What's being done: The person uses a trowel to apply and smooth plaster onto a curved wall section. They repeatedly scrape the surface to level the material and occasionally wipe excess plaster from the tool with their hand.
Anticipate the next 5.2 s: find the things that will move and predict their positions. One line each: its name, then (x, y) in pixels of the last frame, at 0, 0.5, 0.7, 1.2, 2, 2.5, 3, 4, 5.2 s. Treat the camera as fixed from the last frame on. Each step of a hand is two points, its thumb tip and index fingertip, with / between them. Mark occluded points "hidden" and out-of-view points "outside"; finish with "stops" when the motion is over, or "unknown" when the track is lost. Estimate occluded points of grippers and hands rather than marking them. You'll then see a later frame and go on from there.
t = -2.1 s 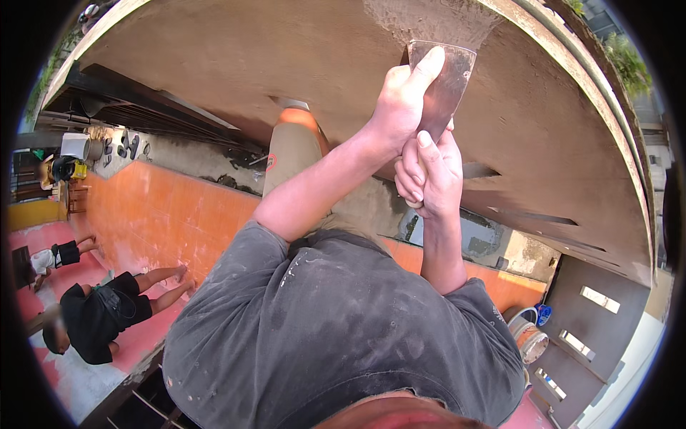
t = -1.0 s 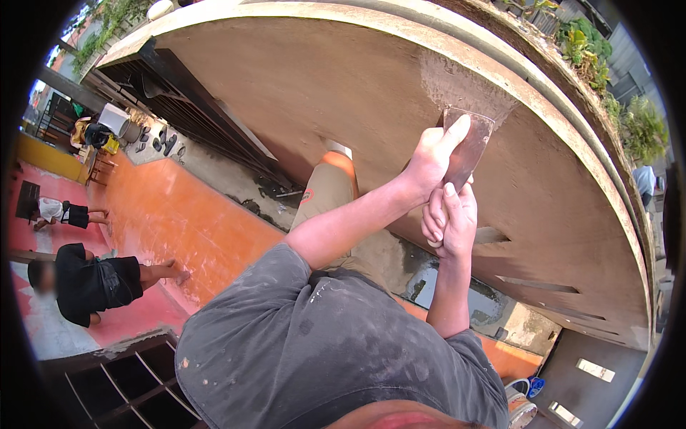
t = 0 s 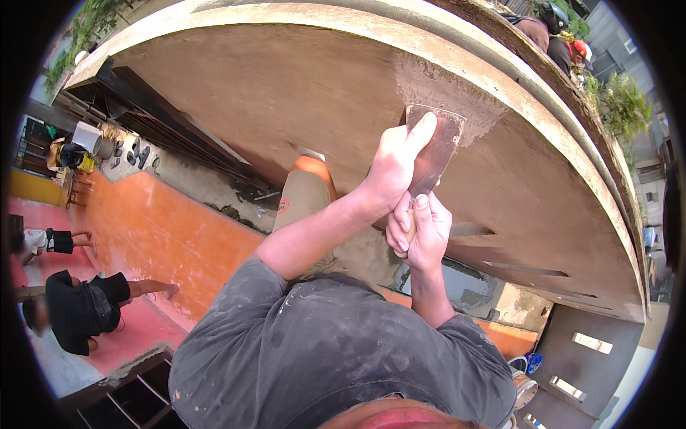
metal scraper trowel with wooden handle: (427, 168) (434, 178) (438, 173) (438, 169) (433, 168) (442, 172) (445, 174) (424, 164) (478, 207)
left hand: (426, 106)/(446, 134) (438, 122)/(450, 149) (441, 119)/(453, 149) (436, 114)/(451, 150) (431, 113)/(450, 147) (448, 124)/(463, 146) (447, 121)/(461, 150) (419, 101)/(439, 133) (445, 212)/(457, 200)
right hand: (427, 190)/(404, 198) (432, 201)/(411, 204) (435, 198)/(413, 198) (432, 195)/(414, 213) (425, 193)/(410, 213) (437, 195)/(418, 205) (439, 194)/(423, 211) (417, 186)/(400, 198) (469, 216)/(469, 202)

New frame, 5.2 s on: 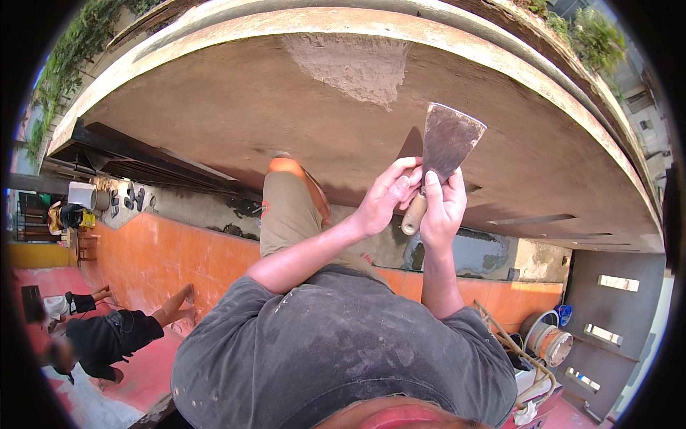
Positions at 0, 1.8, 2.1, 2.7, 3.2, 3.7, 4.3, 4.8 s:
metal scraper trowel with wooden handle: (441, 163) (407, 152) (407, 154) (408, 154) (401, 146) (390, 142) (421, 139) (435, 164)
left hand: (405, 176)/(419, 162) (421, 220)/(419, 192) (421, 210)/(421, 189) (426, 210)/(425, 186) (425, 205)/(422, 178) (420, 201)/(416, 171) (380, 209)/(384, 189) (402, 167)/(413, 152)
right hand: (432, 174)/(428, 160) (405, 105)/(412, 102) (408, 106)/(415, 107) (407, 106)/(414, 105) (397, 100)/(403, 99) (383, 95)/(392, 93) (390, 173)/(387, 153) (437, 190)/(428, 163)

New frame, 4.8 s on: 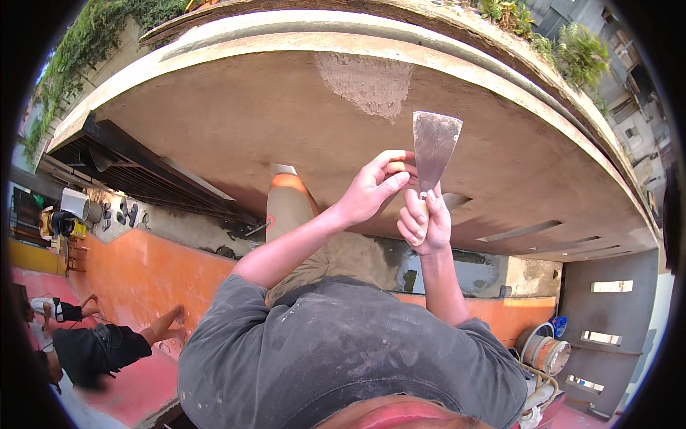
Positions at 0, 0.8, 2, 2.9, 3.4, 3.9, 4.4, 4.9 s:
metal scraper trowel with wooden handle: (431, 168) (416, 169) (420, 165) (420, 158) (419, 159) (421, 153) (419, 152) (429, 154)
left hand: (403, 172)/(412, 160) (414, 127)/(429, 162) (418, 115)/(433, 152) (418, 111)/(433, 145) (418, 108)/(434, 142) (423, 104)/(437, 138) (421, 98)/(436, 129) (393, 139)/(397, 127)
right hand: (434, 191)/(425, 168) (397, 192)/(400, 187) (400, 185)/(401, 188) (398, 178)/(399, 181) (397, 177)/(395, 182) (400, 171)/(401, 180) (400, 166)/(401, 173) (416, 178)/(409, 161)

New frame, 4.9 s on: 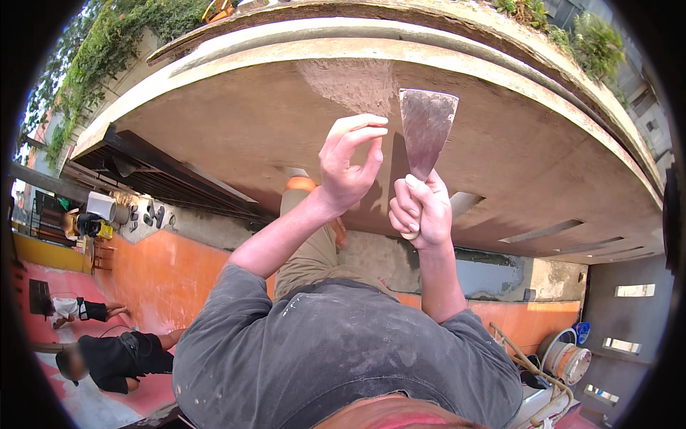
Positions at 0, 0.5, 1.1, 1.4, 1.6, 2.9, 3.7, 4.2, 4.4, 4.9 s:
metal scraper trowel with wooden handle: (423, 152) (420, 149) (412, 145) (406, 150) (406, 153) (409, 148) (408, 145) (409, 144) (408, 137) (403, 139)
left hand: (384, 139)/(387, 126) (407, 132)/(421, 119) (395, 128)/(409, 115) (390, 133)/(405, 120) (392, 135)/(407, 123) (393, 125)/(411, 112) (394, 121)/(413, 107) (394, 117)/(414, 103) (394, 112)/(413, 98) (391, 113)/(409, 102)
right hand: (411, 177)/(403, 161) (400, 172)/(396, 156) (386, 173)/(383, 162) (376, 181)/(375, 160) (377, 181)/(375, 156) (380, 169)/(380, 144) (383, 168)/(383, 144) (383, 166)/(382, 145) stops

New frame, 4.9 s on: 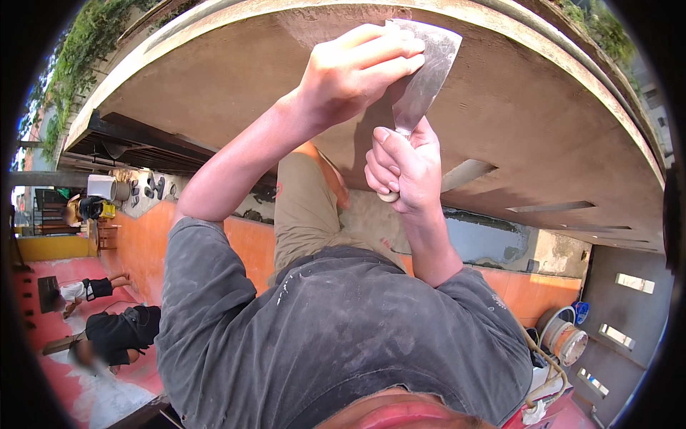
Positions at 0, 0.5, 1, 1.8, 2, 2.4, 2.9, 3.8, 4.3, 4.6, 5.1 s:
metal scraper trowel with wooden handle: (413, 103) (449, 141) (476, 149) (463, 132) (435, 109) (433, 92) (404, 128) (379, 118) (378, 113) (369, 104) (357, 158)
left hand: (398, 73)/(420, 61) (392, 149)/(403, 134) (386, 39)/(385, 17) (429, 119)/(446, 106) (427, 77)/(459, 104) (426, 59)/(442, 92) (391, 91)/(413, 122) (362, 79)/(387, 115) (352, 71)/(381, 101) (344, 60)/(373, 91) (339, 129)/(365, 154)
right hand: (383, 133)/(382, 110) (411, 183)/(404, 149) (447, 188)/(448, 160) (457, 156)/(438, 141) (435, 128)/(415, 128) (419, 118)/(418, 123) (395, 147)/(389, 147) (371, 137)/(365, 147) (369, 129)/(372, 153) (358, 121)/(359, 141) (358, 175)/(363, 202)

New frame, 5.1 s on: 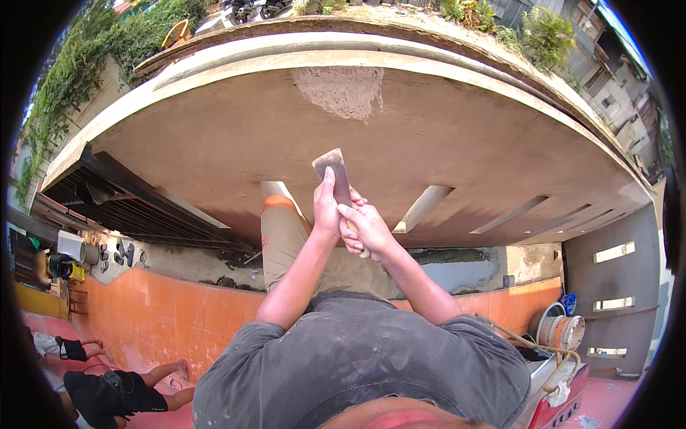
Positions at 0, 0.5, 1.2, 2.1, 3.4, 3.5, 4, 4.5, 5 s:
metal scraper trowel with wooden handle: (340, 191) (320, 220) (264, 241) (363, 246) (379, 159) (379, 159) (374, 152) (362, 148) (362, 148)
left hand: (323, 168)/(345, 188) (306, 203)/(327, 218) (257, 221)/(271, 239) (363, 237)/(379, 256) (359, 130)/(386, 162) (359, 130)/(386, 162) (352, 124)/(382, 153) (346, 118)/(370, 152) (349, 118)/(367, 151)
right hand: (342, 205)/(350, 228) (326, 236)/(334, 255) (264, 257)/(267, 274) (357, 267)/(361, 274) (374, 178)/(385, 193) (374, 178)/(386, 193) (370, 173)/(381, 186) (359, 171)/(368, 187) (357, 171)/(365, 187)

